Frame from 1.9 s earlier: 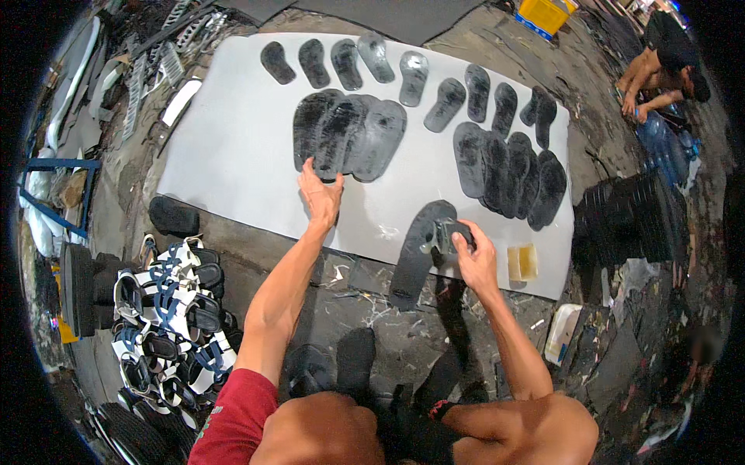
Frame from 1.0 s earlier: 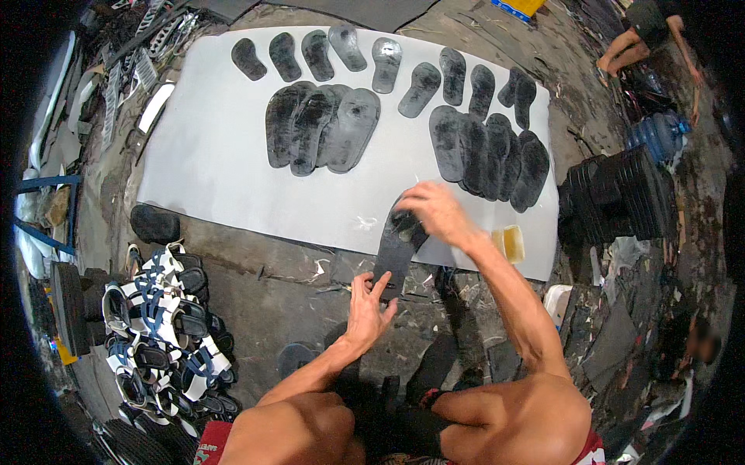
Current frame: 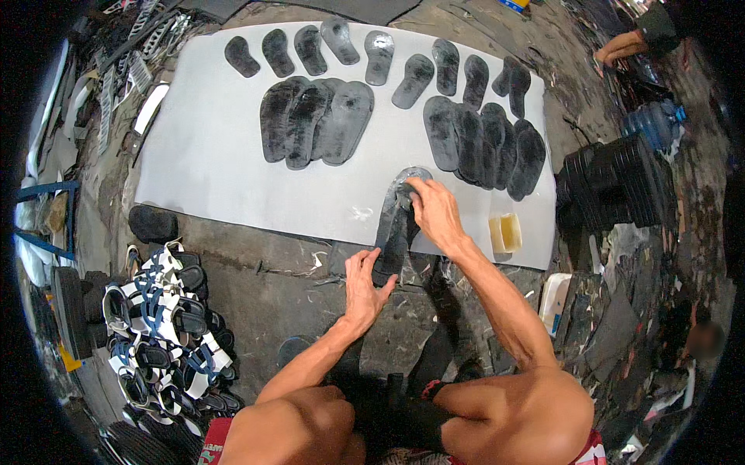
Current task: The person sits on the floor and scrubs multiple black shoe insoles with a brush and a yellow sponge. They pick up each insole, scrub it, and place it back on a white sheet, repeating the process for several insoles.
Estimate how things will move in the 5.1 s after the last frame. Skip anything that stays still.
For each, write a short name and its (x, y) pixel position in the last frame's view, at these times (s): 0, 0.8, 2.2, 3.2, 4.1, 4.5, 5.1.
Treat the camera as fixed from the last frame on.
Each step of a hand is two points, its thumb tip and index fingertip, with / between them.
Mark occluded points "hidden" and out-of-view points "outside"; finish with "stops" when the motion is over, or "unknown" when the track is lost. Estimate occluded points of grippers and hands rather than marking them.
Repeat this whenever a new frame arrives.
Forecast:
small dark scraper brush: (409, 193) (422, 234) (410, 190) (391, 277) (374, 281) (503, 213) (515, 236)
black insole: (398, 223) (399, 220) (324, 137) (324, 137) (324, 137) (324, 137) hidden
black insole: hidden hidden (396, 231) (400, 219) (400, 216) (399, 215) (337, 125)
left hand: (392, 279)/(378, 250) (372, 265)/(353, 242) (393, 291)/(385, 258) (368, 271)/(374, 244) (340, 266)/(330, 243) (398, 264)/(371, 227) (333, 167)/(309, 135)
right hand: (411, 208)/(403, 194) (425, 237)/(423, 222) (415, 191)/(411, 180) (404, 281)/(393, 263) (392, 278)/(381, 261) (510, 215)/(512, 201) (516, 248)/(520, 230)

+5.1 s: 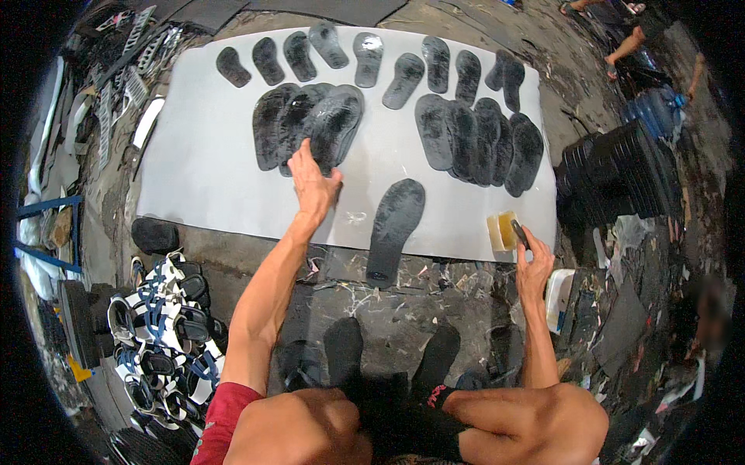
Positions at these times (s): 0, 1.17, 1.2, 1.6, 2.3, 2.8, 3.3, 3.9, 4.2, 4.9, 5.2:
small dark scraper brush: (519, 234) (512, 234) (516, 232) (500, 264) (418, 191) (414, 211) (398, 231) (373, 222) (417, 168) (480, 206) (522, 233)
black insole: (393, 230) (395, 233) (394, 231) (392, 231) (401, 227) (399, 230) (400, 221) (396, 225) (398, 207) (400, 206) (405, 206)
left hand: (333, 170)/(307, 139) (388, 286)/(364, 250) (387, 285)/(363, 249) (386, 284)/(361, 247) (396, 285)/(385, 247) (395, 286)/(383, 248) (374, 282)/(372, 248) (390, 278)/(374, 246) (389, 258)/(374, 226) (380, 258)/(357, 226) (394, 254)/(371, 214)
right hand: (520, 246)/(524, 227) (512, 234)/(518, 225) (516, 232)/(522, 224) (505, 259)/(505, 256) (417, 188)/(417, 177) (427, 213)/(418, 202) (409, 237)/(400, 223) (394, 215)/(379, 204) (418, 169)/(414, 158) (489, 202)/(486, 190) (528, 246)/(531, 225)

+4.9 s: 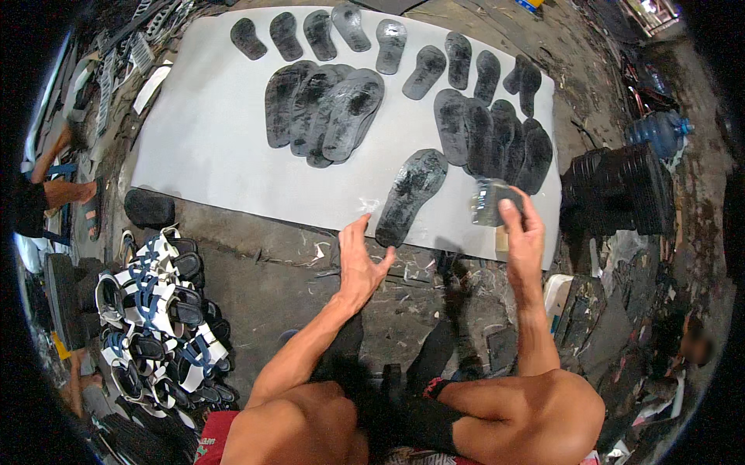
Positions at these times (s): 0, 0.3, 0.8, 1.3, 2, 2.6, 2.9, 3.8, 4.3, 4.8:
small dark scraper brush: (496, 205) (529, 234) (531, 259) (533, 253) (523, 247) stops
black insole: (410, 196) (415, 196) (393, 153) (313, 130) stops
stack of black insoles: (149, 208) (149, 208) (149, 208) (149, 208) (149, 208) (149, 208) (149, 208) (149, 208) (161, 199) (161, 183)
left hand: (385, 247)/(365, 213) (399, 245)/(380, 202) (346, 182)/(358, 143) (311, 170)/(280, 153) (350, 265)/(346, 267) (355, 310)/(354, 311) (345, 299)/(338, 311) (208, 193)/(196, 200) (179, 196)/(178, 201) (153, 179)/(151, 195)
right hand: (504, 202)/(501, 188) (530, 247)/(535, 228) (529, 268)/(532, 251) (531, 261)/(535, 247) (529, 251)/(524, 251) (608, 249)/(601, 246) (610, 233)/(605, 228) (454, 330)/(454, 323) (460, 348)/(459, 343) (471, 345)/(471, 338)

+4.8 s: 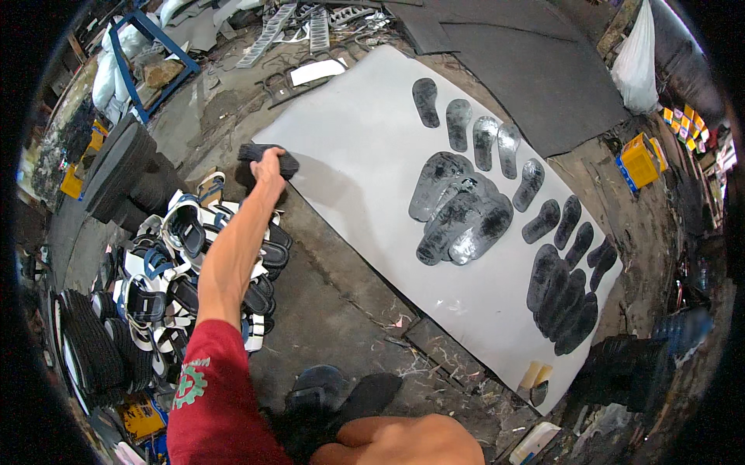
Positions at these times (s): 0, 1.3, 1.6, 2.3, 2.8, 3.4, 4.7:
stack of black insoles: (269, 159) (463, 364) (462, 365) (460, 370) (453, 363) (468, 348) (500, 358)
left hand: (266, 151)/(248, 160) (446, 390)/(442, 358) (447, 393)/(441, 360) (423, 371)/(426, 356) (429, 366)/(421, 342) (437, 375)/(440, 344) (443, 351)/(459, 329)
right hand: (449, 446)/(451, 441) (463, 378)/(473, 359) (463, 379)/(473, 360) (477, 384)/(465, 369) (478, 386)/(492, 375) (460, 376)/(493, 357) (508, 378)/(516, 352)

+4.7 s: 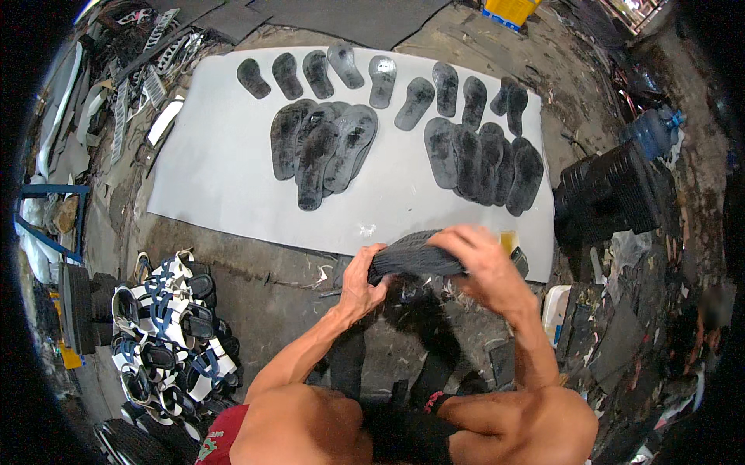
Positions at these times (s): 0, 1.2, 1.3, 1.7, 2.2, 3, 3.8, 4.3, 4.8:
small dark scraper brush: (519, 262) (519, 262) (519, 262) (527, 259) (509, 247) (484, 253) (422, 195) (382, 232) (409, 203)
stack of black insoles: (417, 256) (403, 238) (400, 239) (398, 239) (396, 240) (395, 241) (404, 241) stops
left hand: (388, 276)/(383, 247) (398, 259)/(383, 263) (396, 273)/(368, 262) (395, 291)/(368, 254) (391, 295)/(363, 256) (390, 292)/(365, 260) (398, 300)/(375, 267) stops
right hand: (452, 272)/(435, 241) (533, 273)/(544, 270) (528, 276)/(532, 275) (528, 265)/(531, 259) (506, 250)/(511, 240) (494, 258)/(489, 249) (424, 201)/(432, 189) (405, 236)/(385, 234) (428, 219)/(412, 205)

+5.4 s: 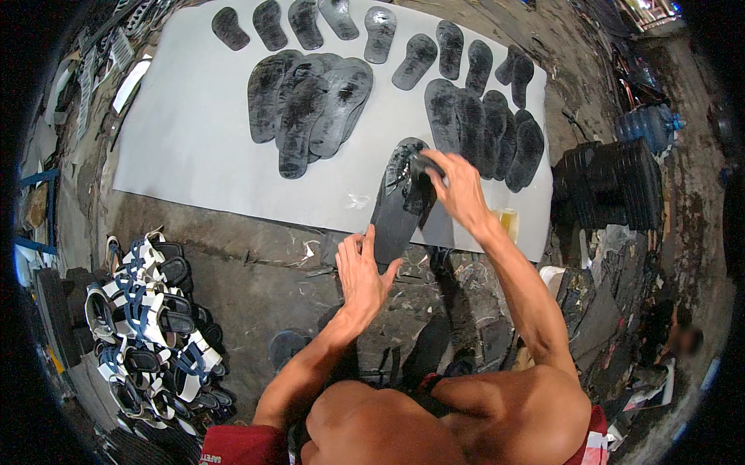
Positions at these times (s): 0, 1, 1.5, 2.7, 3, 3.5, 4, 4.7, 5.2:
small dark scraper brush: (425, 167) (415, 166) (450, 213) (429, 198) (437, 175) (410, 163) (419, 181) (391, 190) (387, 262)
stack of black insoles: (402, 203) (399, 205) (397, 206) (392, 216) (392, 216) (398, 215) (396, 207) stops
black insole: (400, 200) (396, 203) (394, 205) (172, 169) (175, 162) stops
left hand: (395, 266)/(370, 227) (387, 261)/(370, 231) (387, 257)/(363, 222) (196, 188)/(165, 209) (392, 283)/(364, 245) (392, 277)/(367, 241) (392, 267)/(370, 230) (392, 265)/(371, 229) (345, 259)/(336, 229)
right hand: (430, 178)/(422, 159) (421, 182)/(409, 164) (445, 218)/(443, 198) (431, 199)/(436, 186) (433, 176)/(439, 163) (427, 175)/(409, 163) (436, 194)/(420, 174) (408, 191)/(389, 181) (405, 271)/(396, 251)

